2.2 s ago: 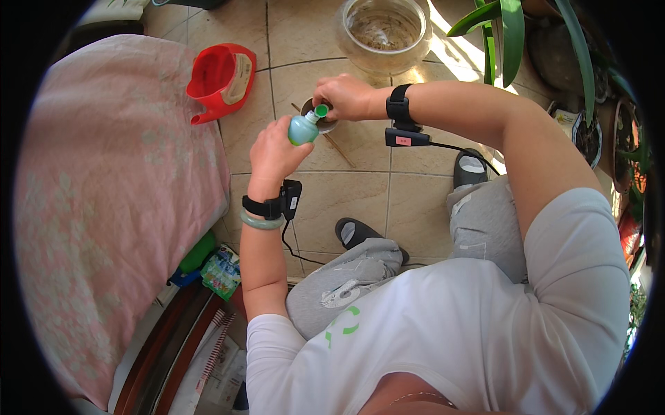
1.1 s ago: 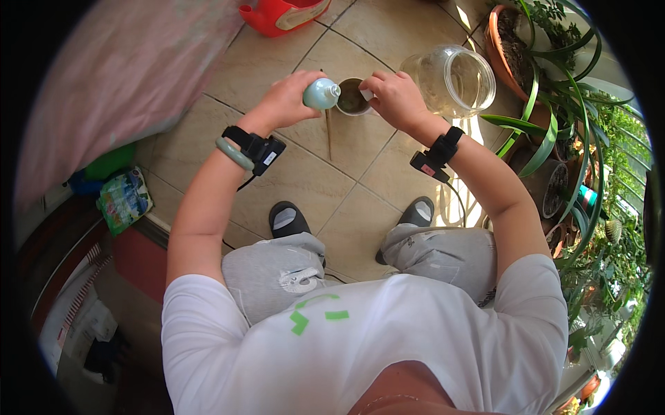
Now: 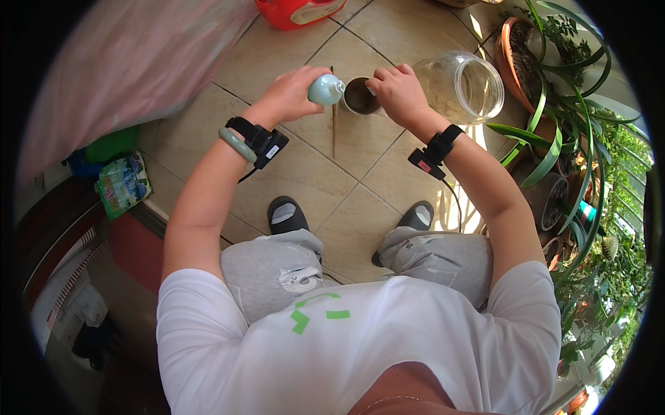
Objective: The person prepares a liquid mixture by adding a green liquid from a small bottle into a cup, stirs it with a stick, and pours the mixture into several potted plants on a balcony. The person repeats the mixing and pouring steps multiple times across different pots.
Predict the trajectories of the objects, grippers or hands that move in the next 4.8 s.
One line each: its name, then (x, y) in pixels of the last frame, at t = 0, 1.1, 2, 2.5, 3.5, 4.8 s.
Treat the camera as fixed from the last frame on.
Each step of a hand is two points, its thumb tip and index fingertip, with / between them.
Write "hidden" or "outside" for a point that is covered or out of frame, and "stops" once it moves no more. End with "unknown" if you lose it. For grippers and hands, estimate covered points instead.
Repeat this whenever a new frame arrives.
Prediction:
small bottle of green liquid: (324, 90) (324, 92) (299, 77) stops
small white bottle cap: (372, 91) hidden (322, 145) (319, 129) stops
thin wooden stick: (334, 114) (334, 114) (334, 114) (335, 111) (388, 108) (373, 94)
left hand: (321, 107)/(330, 77) (321, 108)/(329, 77) (303, 90)/(302, 64) (302, 95)/(296, 62) (273, 110)/(267, 100) (291, 112)/(287, 108)
right hand: (379, 92)/(377, 92) (374, 93)/(373, 93) (328, 154)/(322, 140) (335, 144)/(333, 138) (390, 131)/(388, 118) (378, 98)/(373, 95)

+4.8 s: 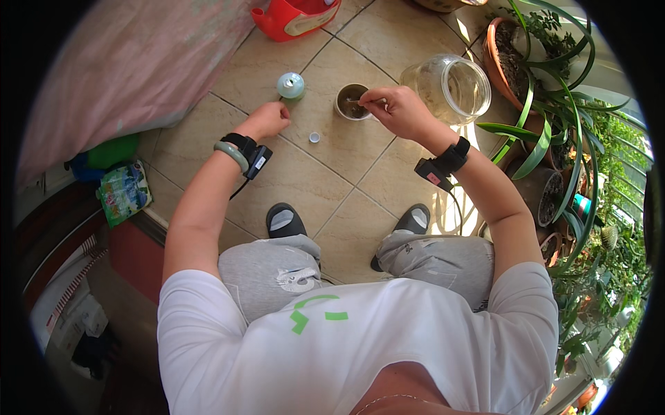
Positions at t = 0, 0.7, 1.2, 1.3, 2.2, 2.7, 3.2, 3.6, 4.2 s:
thin wooden stick: (366, 102) (366, 101) (374, 99) (369, 106) (366, 94) (379, 97) (395, 112) (382, 145) (338, 130)
right hand: (370, 105)/(366, 103) (369, 104)/(366, 103) (372, 100)/(370, 98) (370, 104)/(368, 103) (369, 97)/(367, 95) (384, 95)/(384, 94) (419, 119)/(419, 118) (401, 157)/(402, 157) (367, 152)/(369, 141)

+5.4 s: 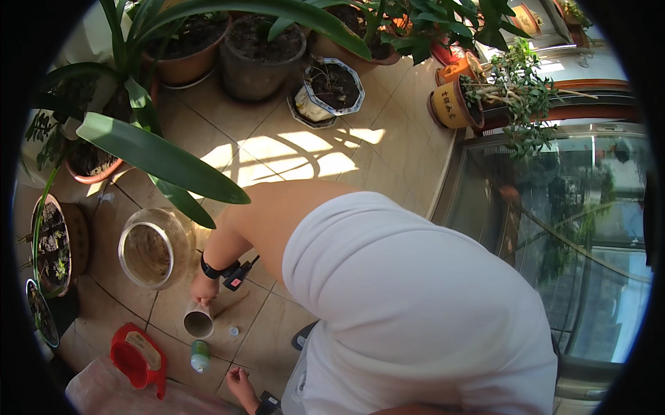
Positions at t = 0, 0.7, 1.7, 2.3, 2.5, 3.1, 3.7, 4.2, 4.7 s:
beige cup with handle: (198, 321) (239, 268) (422, 136) (475, 126) (477, 125) (480, 117) (477, 113) stops
left hand: (239, 369)/(237, 369) (190, 376)/(188, 375) (168, 322)/(166, 319) (139, 339)/(137, 338) (126, 322)/(125, 322) (137, 234)/(135, 237) (162, 220)/(158, 224) (164, 228)/(160, 232) (161, 227)/(157, 232)
right hand: (205, 309)/(211, 305) (251, 257)/(256, 258) (411, 154)/(405, 161) (461, 139)/(454, 141) (465, 138)/(459, 140) (475, 128)/(472, 128) (484, 120)/(482, 121) (477, 112)/(478, 115) (475, 107)/(476, 113)

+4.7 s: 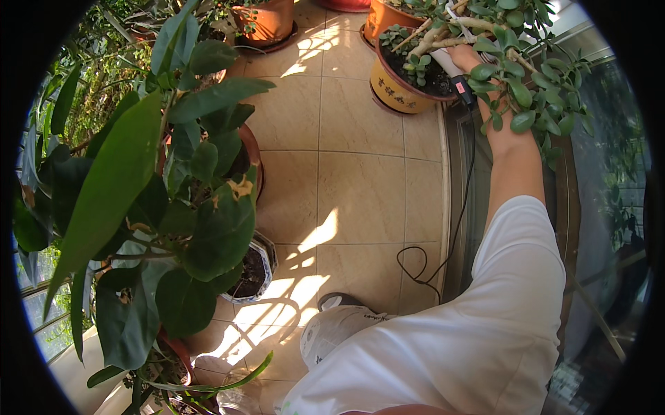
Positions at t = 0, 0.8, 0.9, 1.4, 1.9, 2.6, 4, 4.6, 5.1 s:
beige cup with handle: (446, 60) (445, 57) (446, 57) (458, 55) (454, 59) (444, 123) (291, 409) (279, 404) (274, 404)
left hand: (231, 399)/(232, 398) (229, 402)/(231, 401) (230, 402)/(231, 402) (235, 403)/(236, 403) (238, 407)/(239, 406) outside (347, 404)/(345, 403) (409, 398)/(407, 395) (405, 407)/(399, 404)
right hand: (446, 47)/(454, 50) (450, 55)/(455, 58) (453, 55)/(456, 57) (464, 60)/(467, 62) (463, 70)/(466, 71) (453, 136)/(445, 146) (287, 376)/(286, 371) (285, 379)/(290, 376) (280, 381)/(286, 377)

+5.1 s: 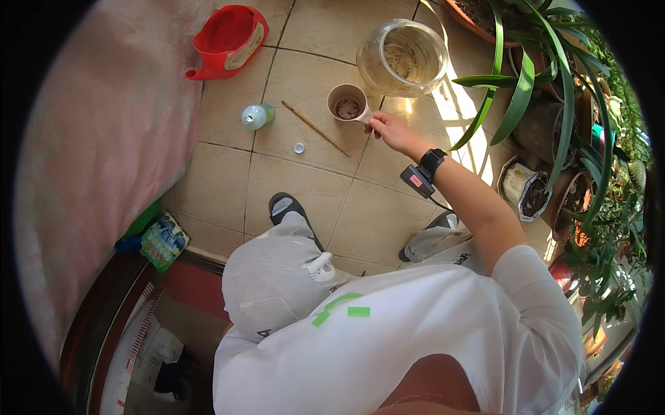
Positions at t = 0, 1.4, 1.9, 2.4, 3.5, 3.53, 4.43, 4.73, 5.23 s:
beige cup with handle: (347, 104) (321, 105) stops
large clear glass jar: (402, 58) (402, 58) (403, 59) (394, 119) (380, 134) stops
left hand: (251, 267)/(248, 255) (270, 130)/(256, 103) (271, 150)/(265, 141) (306, 140)/(307, 124) (318, 134)/(311, 101) (318, 134)/(311, 101) unknown
right hand: (368, 119)/(366, 128) (421, 108)/(437, 86) (419, 102)/(422, 87) (417, 161)/(427, 143) (373, 155)/(399, 143) stops

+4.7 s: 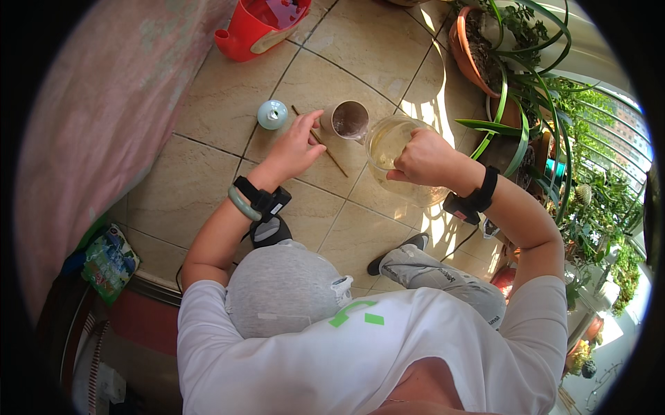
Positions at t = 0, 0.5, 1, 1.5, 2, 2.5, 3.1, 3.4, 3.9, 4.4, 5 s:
small bottle of green liquid: (272, 115) (272, 115) (272, 115) (272, 115) (269, 115) (292, 128) (302, 131) (297, 133) (332, 129) (334, 126) (339, 124)
small white bottle cap: (300, 161) (300, 161) (300, 161) (300, 161) (300, 161) (300, 161) (300, 161) (297, 165) (362, 130) (347, 126) (345, 124)
large clear glass jar: (405, 160) (405, 159) (404, 155) (427, 112) (431, 92) stops
left hand: (322, 148)/(321, 113) (317, 149)/(316, 115) (292, 155)/(292, 139) (270, 142)/(252, 117) (276, 129)/(260, 100) (288, 144)/(284, 110) (291, 149)/(292, 114) (283, 150)/(289, 116) (309, 144)/(322, 114) (306, 139)/(320, 110) (306, 132)/(321, 106)
right hand: (393, 180)/(414, 169) (393, 181)/(415, 169) (391, 178)/(415, 167) (441, 145)/(451, 132) (428, 125)/(445, 109) (368, 161)/(368, 149) (309, 176)/(310, 167) (294, 172)/(291, 160) (352, 138)/(356, 123) (338, 132)/(344, 122) (335, 129)/(341, 121)

